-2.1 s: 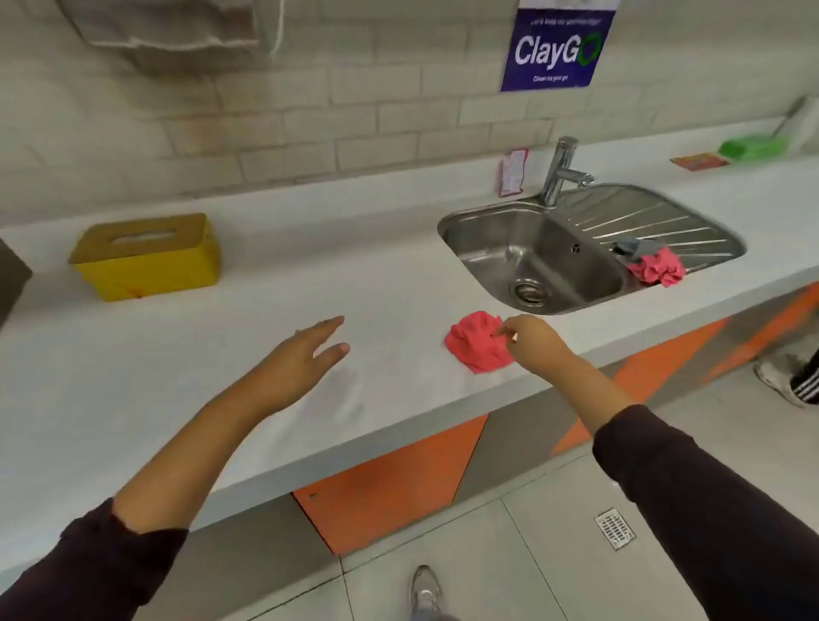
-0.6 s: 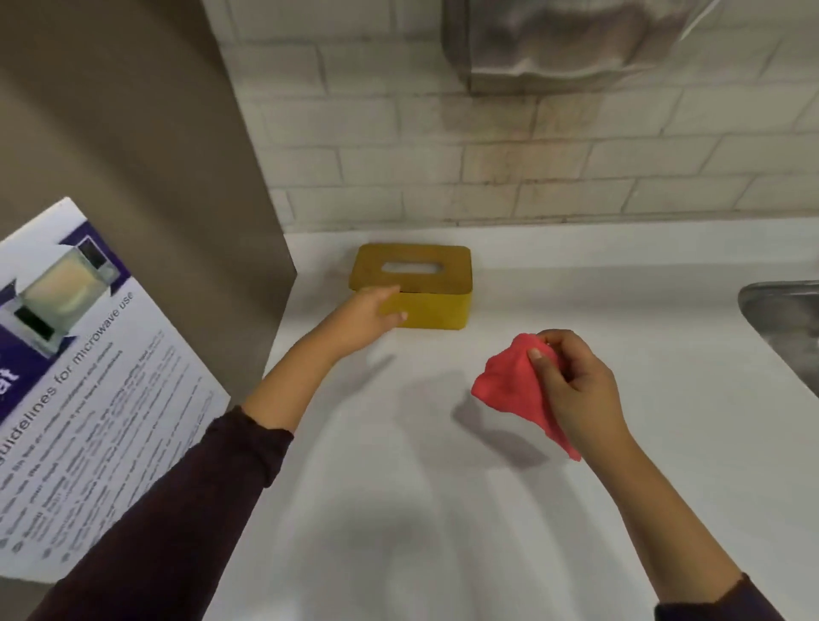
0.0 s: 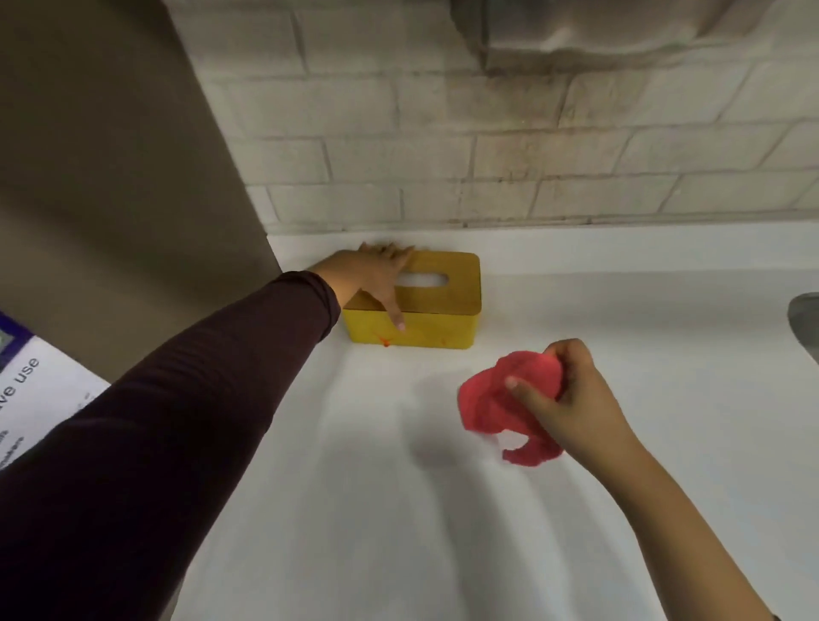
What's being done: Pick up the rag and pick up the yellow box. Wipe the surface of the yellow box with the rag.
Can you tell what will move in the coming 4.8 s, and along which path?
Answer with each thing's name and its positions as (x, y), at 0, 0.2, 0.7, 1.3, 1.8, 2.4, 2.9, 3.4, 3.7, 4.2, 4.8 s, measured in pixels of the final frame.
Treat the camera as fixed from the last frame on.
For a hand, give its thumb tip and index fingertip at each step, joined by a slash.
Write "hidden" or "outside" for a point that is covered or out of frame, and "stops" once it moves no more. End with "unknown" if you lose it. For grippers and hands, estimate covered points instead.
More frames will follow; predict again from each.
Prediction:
pink-red rag: (508, 399) (522, 415) (571, 428) outside (628, 489) (609, 483) (599, 498) (594, 507) (588, 485) (582, 499) (594, 535)
yellow tissue box: (413, 300) (412, 299) (419, 297) (539, 488) (535, 483) (537, 481) (541, 478) (547, 475) stops
left hand: (403, 332)/(411, 244) (401, 330)/(412, 245) (427, 307)/(416, 236) (540, 453)/(541, 419) (551, 448)/(556, 423) (552, 446)/(549, 418) (538, 433)/(539, 414) (546, 436)/(550, 420) (541, 434)/(541, 415) (547, 435)/(545, 416) (549, 436)/(544, 415)
right hand: (515, 373)/(540, 368) (543, 394)/(545, 392) (610, 396)/(597, 409) (739, 547)/(745, 545) (618, 476)/(634, 422) (609, 480)/(597, 434) (602, 499)/(578, 459) (605, 506)/(573, 464) (593, 483)/(568, 439) (592, 507)/(559, 459) (619, 527)/(565, 490)

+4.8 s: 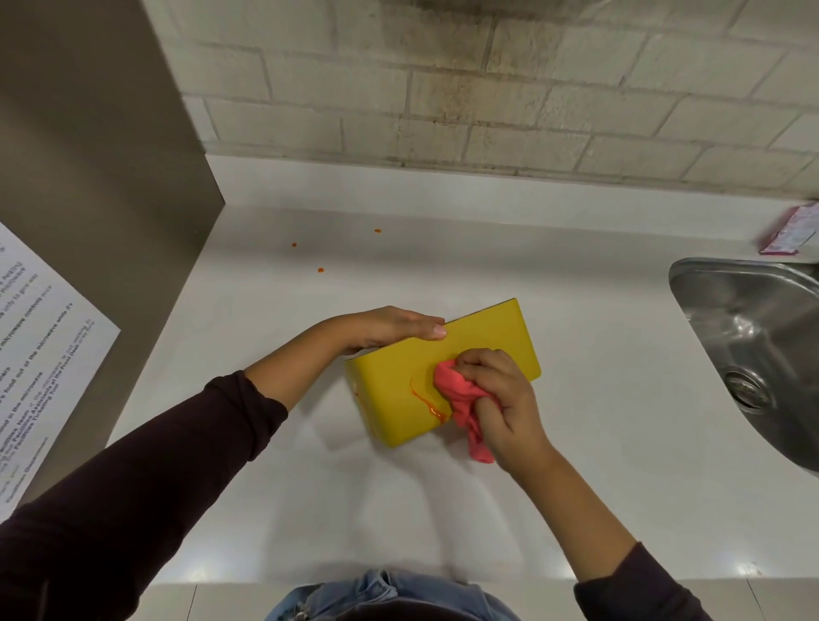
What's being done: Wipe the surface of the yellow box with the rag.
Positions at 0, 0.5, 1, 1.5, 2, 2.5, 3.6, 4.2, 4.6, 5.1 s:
pink-red rag: (461, 397) (439, 410) (429, 414) (443, 452) (544, 445) (551, 420) (501, 447) (501, 432) (516, 381) (448, 333)
yellow tissue box: (443, 373) (444, 373) (444, 370) (446, 372) (444, 380) (444, 382) (437, 363) (413, 354) (411, 364) (404, 361)
left hand: (442, 332)/(446, 324) (446, 334)/(448, 322) (447, 330)/(449, 327) (450, 331)/(452, 329) (458, 350)/(438, 318) (487, 348)/(464, 316) (441, 322)/(460, 293) (368, 310)/(405, 293) (375, 316)/(412, 304) (368, 311)/(404, 299)
right hand: (478, 388)/(445, 367) (459, 402)/(426, 385) (446, 415)/(411, 395) (463, 441)/(434, 443) (585, 417)/(585, 394) (580, 399)/(595, 410) (527, 413)/(529, 430) (543, 395)/(526, 373) (518, 315)/(499, 295) (454, 337)/(445, 291)

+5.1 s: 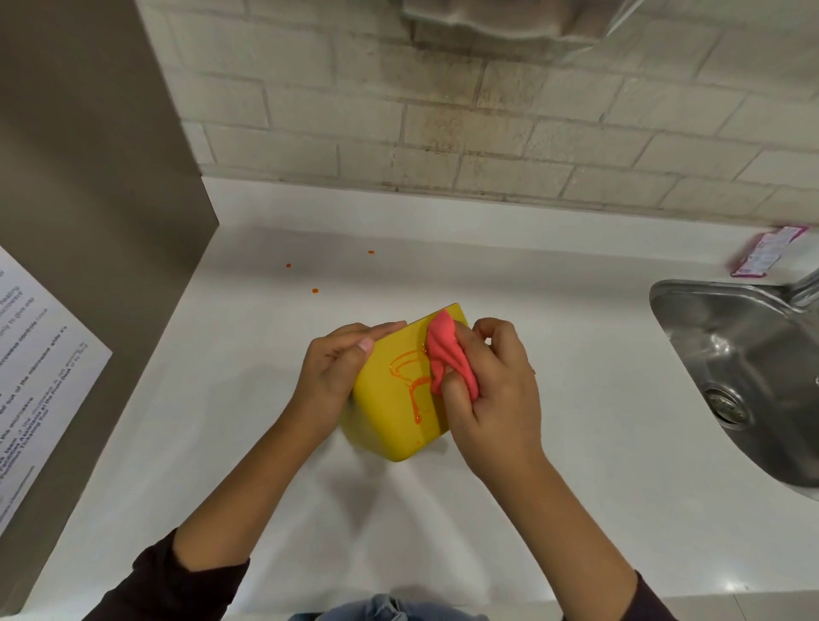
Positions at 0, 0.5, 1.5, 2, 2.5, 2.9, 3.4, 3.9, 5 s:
pink-red rag: (448, 356) (429, 366) (419, 379) (420, 390) (417, 408) (431, 371) (470, 478) (497, 438) (453, 466)
yellow tissue box: (406, 384) (402, 392) (399, 386) (400, 387) (405, 379) (403, 373) (392, 355) (401, 361) (368, 373)
left hand: (371, 335)/(405, 324) (377, 343)/(407, 330) (370, 336)/(401, 322) (375, 337)/(404, 318) (369, 332)/(398, 318) (369, 329)/(400, 318) (336, 314)/(362, 315) (358, 327)/(395, 300) (307, 370)/(356, 311)
right hand: (454, 360)/(444, 315) (439, 368)/(412, 329) (433, 379)/(397, 346) (437, 381)/(394, 364) (433, 395)/(390, 388) (439, 367)/(405, 342) (496, 449)/(464, 450) (541, 388)/(514, 374) (491, 399)/(452, 386)

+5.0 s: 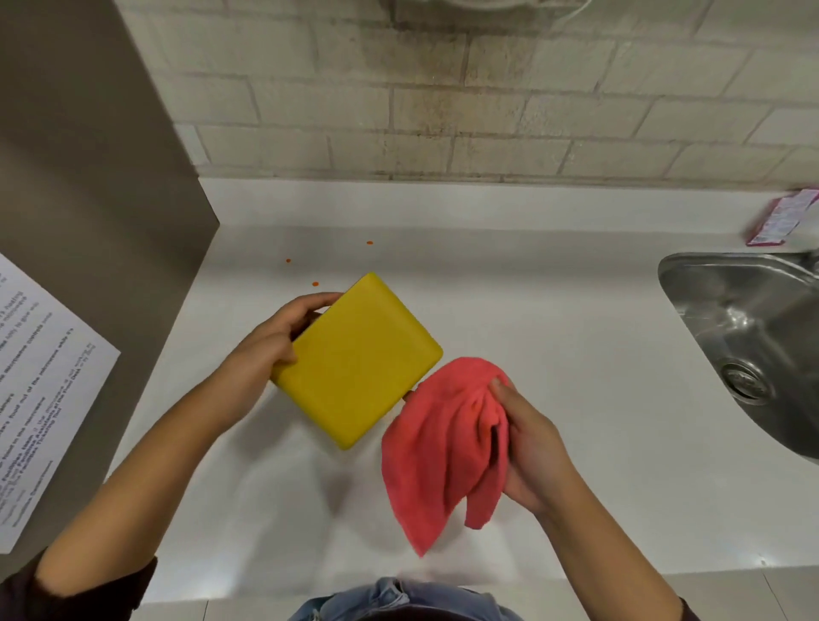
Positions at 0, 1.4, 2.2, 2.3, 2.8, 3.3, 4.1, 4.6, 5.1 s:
pink-red rag: (447, 448) (410, 485) (364, 356) (358, 355) (362, 347) (347, 351) (353, 360) (344, 369) (318, 384)
yellow tissue box: (357, 360) (339, 386) (313, 397) (314, 398) (311, 397) (315, 394) (317, 392) (321, 389) (321, 386)
left hand: (296, 359)/(342, 299) (270, 388)/(290, 367) (255, 396)/(280, 368) (254, 396)/(279, 368) (261, 400)/(279, 367) (260, 399)/(279, 366) (265, 394)/(284, 361) (264, 387)/(283, 361) (263, 381)/(286, 359)
right hand: (482, 380)/(446, 370) (384, 487)/(423, 436) (373, 362)/(352, 311) (359, 367)/(344, 320) (360, 351)/(351, 315) (341, 361)/(324, 331) (350, 354)/(330, 339) (337, 369)/(321, 347) (311, 386)/(288, 366)

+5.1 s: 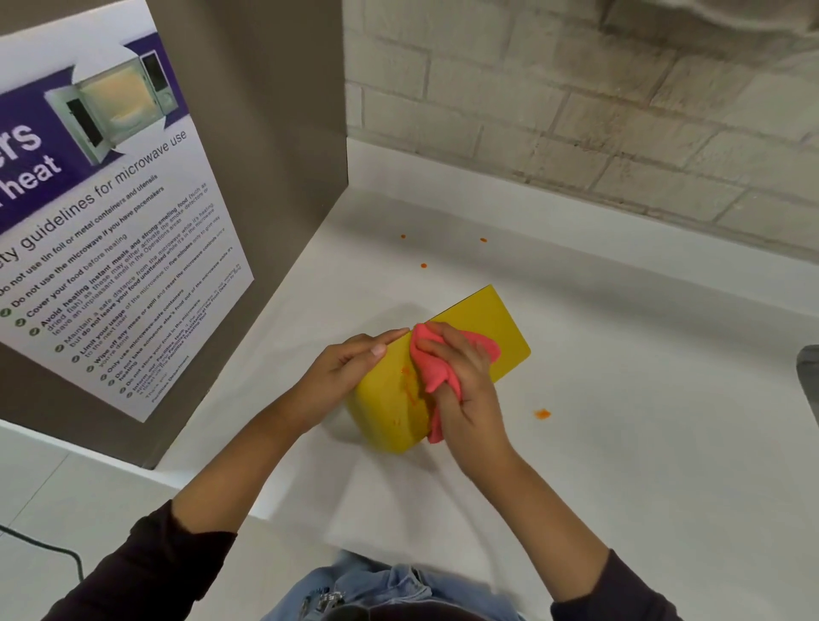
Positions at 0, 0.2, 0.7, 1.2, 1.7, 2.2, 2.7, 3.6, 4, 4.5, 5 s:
pink-red rag: (438, 365) (436, 391) (423, 394) (413, 395) (439, 446) (521, 429) (406, 433) (548, 411) (494, 461) (547, 354) (461, 331)
yellow tissue box: (435, 368) (438, 367) (437, 366) (435, 363) (439, 361) (446, 371) (448, 364) (429, 348) (429, 338) (427, 351) (413, 349)
left hand: (385, 346)/(409, 332) (385, 343)/(411, 332) (384, 340)/(408, 330) (382, 339)/(409, 329) (385, 338)/(412, 327) (390, 343)/(416, 329) (380, 334)/(411, 328) (406, 334)/(425, 292) (427, 314)/(417, 309) (393, 323)/(398, 325) (388, 320)/(393, 321)
right hand: (432, 366)/(413, 339) (436, 384)/(407, 362) (425, 385)/(394, 370) (410, 385)/(378, 369) (440, 444)/(401, 440) (547, 391)/(521, 381) (405, 425)/(381, 432) (587, 357)/(559, 356) (514, 401)/(476, 416) (572, 309)/(562, 295) (443, 336)/(451, 288)

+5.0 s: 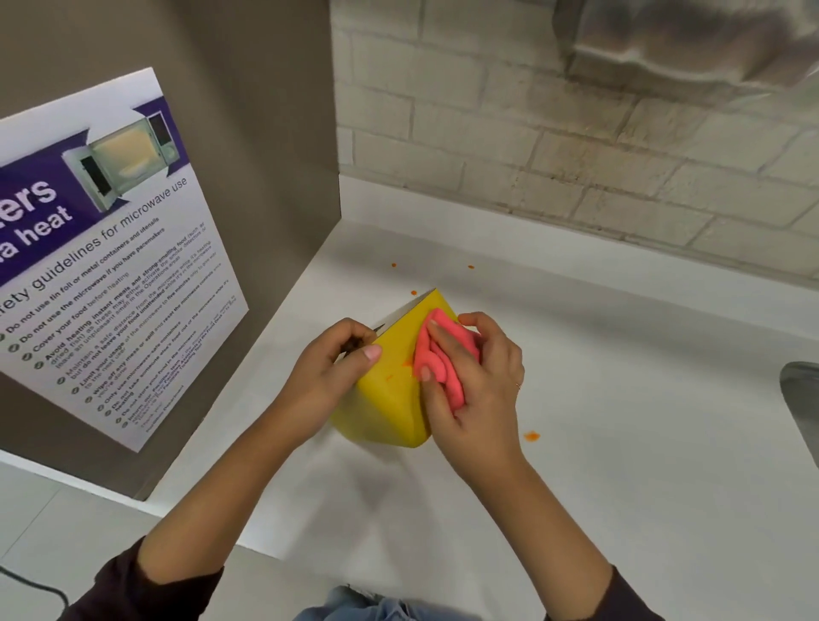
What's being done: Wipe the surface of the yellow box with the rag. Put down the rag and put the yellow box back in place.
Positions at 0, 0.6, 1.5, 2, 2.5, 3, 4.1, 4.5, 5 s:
pink-red rag: (442, 356) (443, 351) (455, 377) (470, 396) (420, 438) (457, 405) (498, 480) (520, 483) (537, 481)
yellow tissue box: (398, 374) (400, 374) (399, 367) (403, 360) (393, 347) (376, 397) (392, 380) (382, 387) (382, 384)
left hand: (372, 347)/(379, 347) (376, 347)/(382, 347) (371, 342)/(381, 345) (371, 340)/(380, 341) (356, 347)/(362, 333) (346, 430)/(340, 375) (396, 428)/(370, 375) (396, 462)/(389, 398) (449, 402)/(449, 387)
right hand: (424, 361)/(432, 315) (440, 348)/(432, 312) (446, 356)/(420, 342) (457, 373)/(434, 372) (410, 426)/(388, 427) (467, 354)/(450, 339) (516, 435)/(488, 427) (544, 440)/(512, 433) (566, 442)/(548, 437)

